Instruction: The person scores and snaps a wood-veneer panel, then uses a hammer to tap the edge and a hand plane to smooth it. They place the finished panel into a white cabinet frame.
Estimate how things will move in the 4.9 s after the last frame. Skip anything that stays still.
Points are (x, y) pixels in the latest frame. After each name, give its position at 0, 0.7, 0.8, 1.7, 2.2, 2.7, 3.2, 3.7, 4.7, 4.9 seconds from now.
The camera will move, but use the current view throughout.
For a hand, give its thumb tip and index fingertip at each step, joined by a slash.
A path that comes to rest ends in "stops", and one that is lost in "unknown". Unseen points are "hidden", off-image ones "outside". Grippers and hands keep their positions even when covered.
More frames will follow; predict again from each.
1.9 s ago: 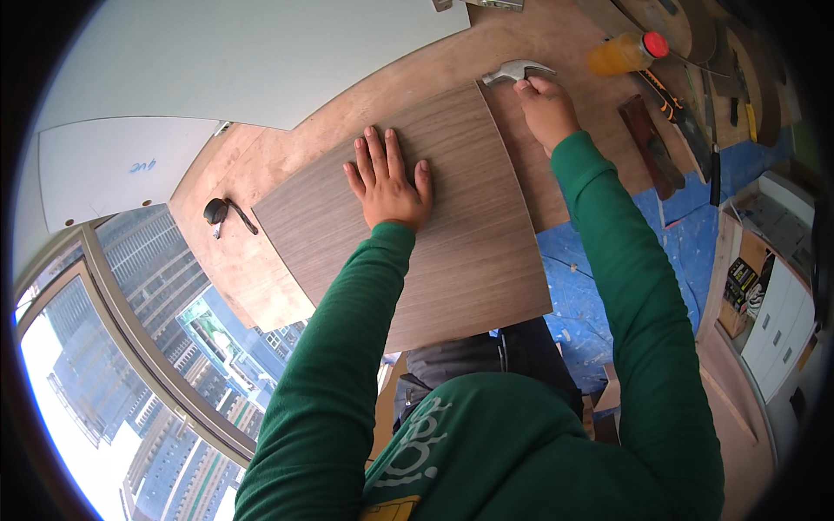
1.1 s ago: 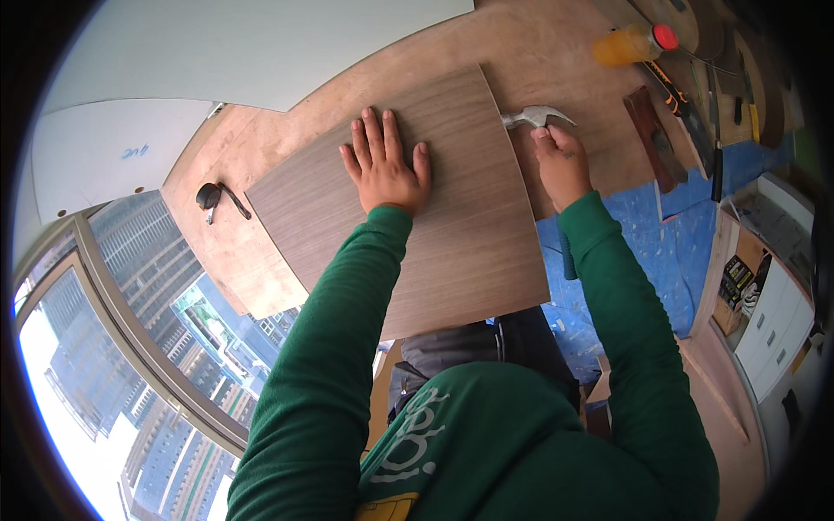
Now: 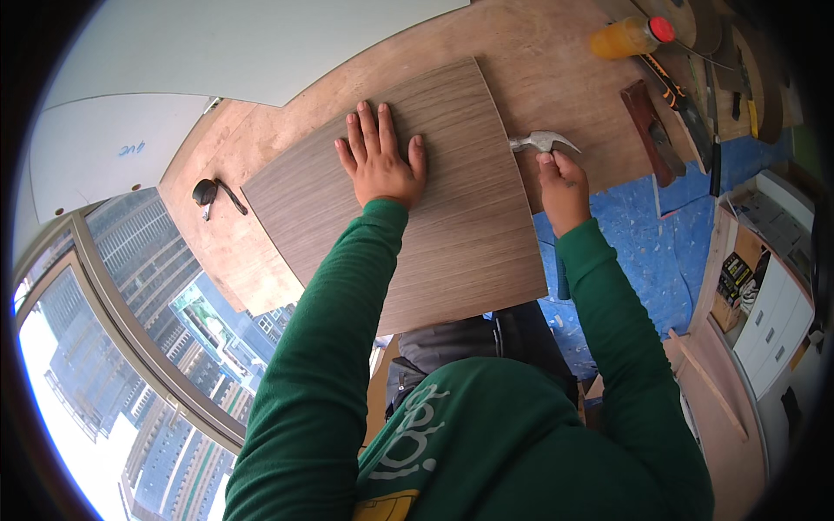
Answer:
claw hammer with teal grip: (558, 202) (570, 200) (570, 200) (571, 221) (568, 217) (562, 217) (554, 213) (576, 243) (559, 284) (558, 287)
right hand: (549, 147)/(544, 167) (555, 148)/(548, 166) (559, 146)/(550, 164) (553, 160)/(546, 182) (559, 154)/(552, 179) (549, 154)/(540, 177) (537, 150)/(534, 176) (563, 195)/(557, 216) (547, 253)/(535, 253) (546, 255)/(535, 254)

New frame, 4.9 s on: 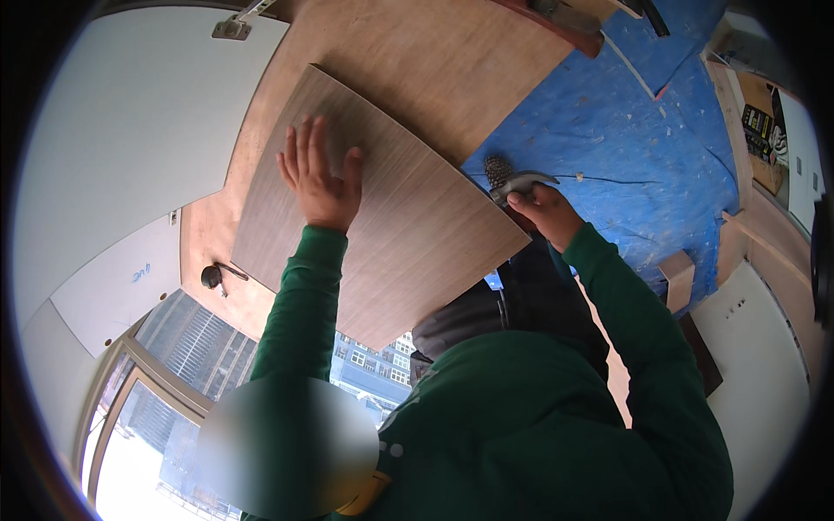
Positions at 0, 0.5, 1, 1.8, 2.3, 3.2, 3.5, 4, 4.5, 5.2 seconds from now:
wood-veneer panel: (361, 211) (366, 220) (369, 220) (369, 214) (367, 215) (364, 216) (361, 223) (364, 235) stops
claw hammer with teal grip: (542, 223) (542, 231) (536, 231) (526, 190) (518, 189) (533, 230) (529, 229) (531, 234) (534, 199) (577, 242)
left hand: (354, 151)/(320, 122) (449, 197)/(456, 176) (455, 193)/(448, 158) (372, 146)/(340, 119) (374, 148)/(342, 119) (392, 190)/(366, 154) (493, 303)/(485, 255) (475, 281)/(488, 252) (467, 294)/(480, 260) (471, 282)/(481, 250)
right hand: (509, 195)/(504, 199) (510, 203)/(509, 206) (506, 203)/(506, 208) (511, 163)/(508, 183) (492, 163)/(494, 183) (511, 185)/(503, 204) (513, 189)/(501, 205) (512, 188)/(500, 204) (510, 139)/(507, 170) (545, 191)/(548, 215)

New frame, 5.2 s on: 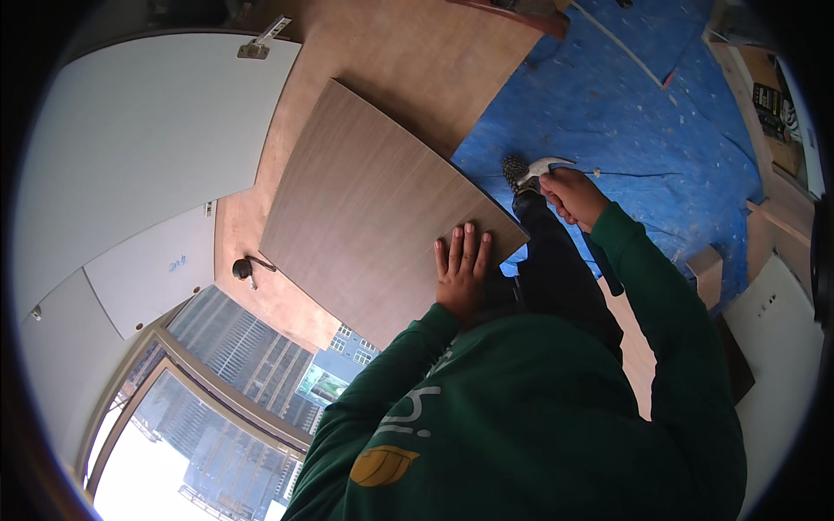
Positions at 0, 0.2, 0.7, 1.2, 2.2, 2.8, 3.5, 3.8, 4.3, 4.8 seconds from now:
wood-veneer panel: (375, 224) (377, 222) (377, 211) (377, 210) (376, 209) (358, 248) (233, 307) (213, 293) (191, 255) (194, 250)
claw hammer with teal grip: (576, 219) (580, 238) (587, 241) (588, 240) (551, 219) (584, 206) (498, 102) (429, 97) (363, 85) (367, 94)
left hand: (479, 267)/(485, 234) (479, 262)/(485, 228) (404, 191)/(366, 163) unknown
right hand: (539, 172)/(546, 196) (557, 200)/(556, 219) (565, 203)/(566, 223) (562, 206)/(567, 223) (516, 190)/(511, 198) (539, 161)/(548, 179) (466, 58)/(481, 107) (407, 64)/(424, 103) (346, 72)/(381, 96) (344, 82)/(394, 111)

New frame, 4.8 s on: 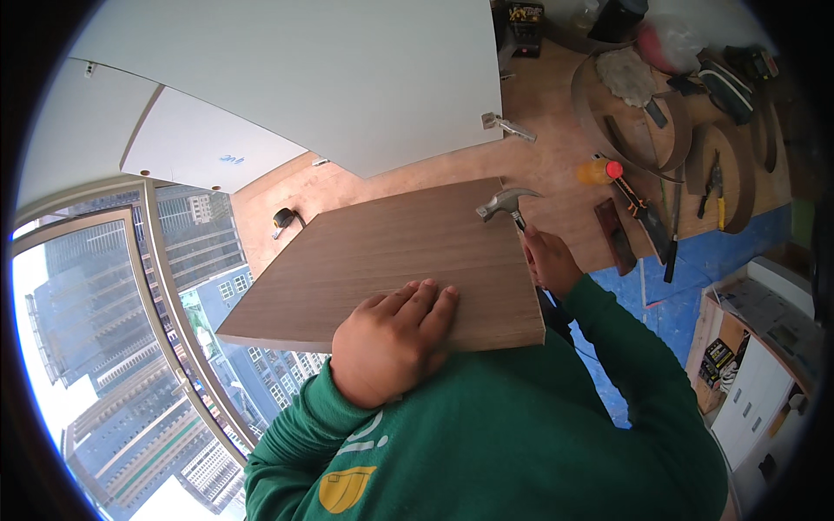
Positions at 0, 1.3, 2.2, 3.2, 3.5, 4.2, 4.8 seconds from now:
wood-veneer panel: (397, 260) (400, 263) (398, 262) (409, 246) stops
claw hammer with teal grip: (529, 242) (541, 298) (554, 336) (532, 269) (525, 235) (509, 195) (533, 271)
left hand: (425, 347)/(451, 288) (435, 353)/(451, 298) (441, 347)/(449, 296) (433, 333)/(445, 307) stops
right hand: (528, 225)/(530, 262) (549, 296)/(539, 325) (557, 335)/(554, 360) (537, 275)/(543, 305) (527, 234)/(537, 268) (510, 190)/(523, 218) (538, 282)/(543, 316)

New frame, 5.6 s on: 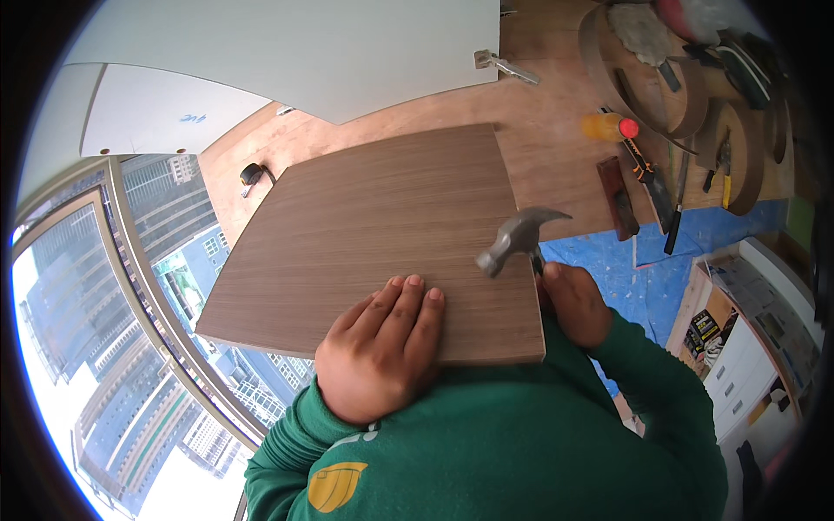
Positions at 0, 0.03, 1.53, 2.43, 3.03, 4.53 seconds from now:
wood-veneer panel: (384, 227) (385, 226) (388, 217) (383, 237) (378, 255) (419, 215)
claw hammer with teal grip: (540, 266) (545, 277) (571, 184) (553, 129) (549, 139) (549, 139)
left hand: (418, 334)/(432, 294) (416, 339)/(432, 291) (397, 324)/(427, 261) (414, 338)/(436, 284) (471, 340)/(499, 313) (418, 157)/(396, 127)
right hand: (542, 267)/(541, 303) (544, 282)/(544, 314) (558, 173)/(560, 193) (531, 138)/(540, 133) (532, 289)/(518, 286) (588, 241)/(597, 240)

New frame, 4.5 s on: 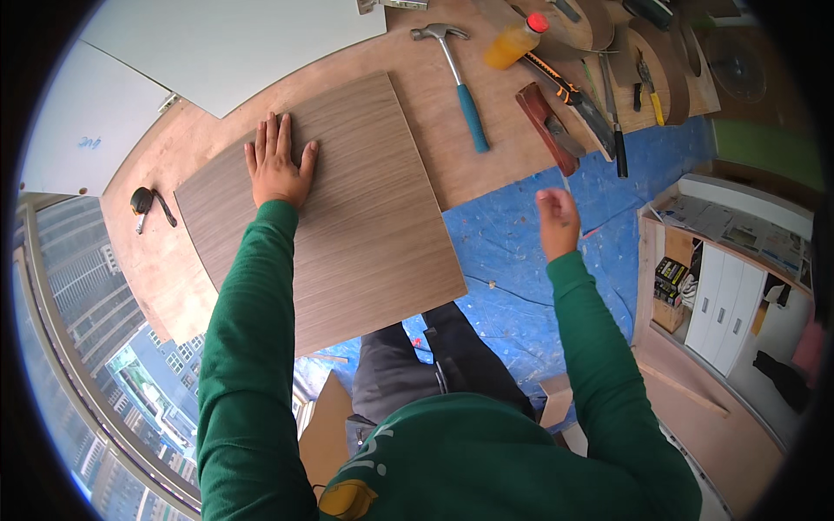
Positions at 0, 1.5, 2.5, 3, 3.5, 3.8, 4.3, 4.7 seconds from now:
wood-veneer panel: (323, 215) (319, 213) hidden hidden (310, 220) stops
reddish wooden hand plane: (550, 128) (538, 149) (521, 142) (541, 161) (456, 107) (399, 72) (475, 234) (466, 244)
right hand: (532, 196)/(541, 194) (551, 172)/(533, 178) (551, 126)/(522, 104) (577, 180)/(566, 147) (458, 131)/(478, 136) (394, 91)/(416, 100) (480, 248)/(468, 235) (474, 263)/(460, 257)

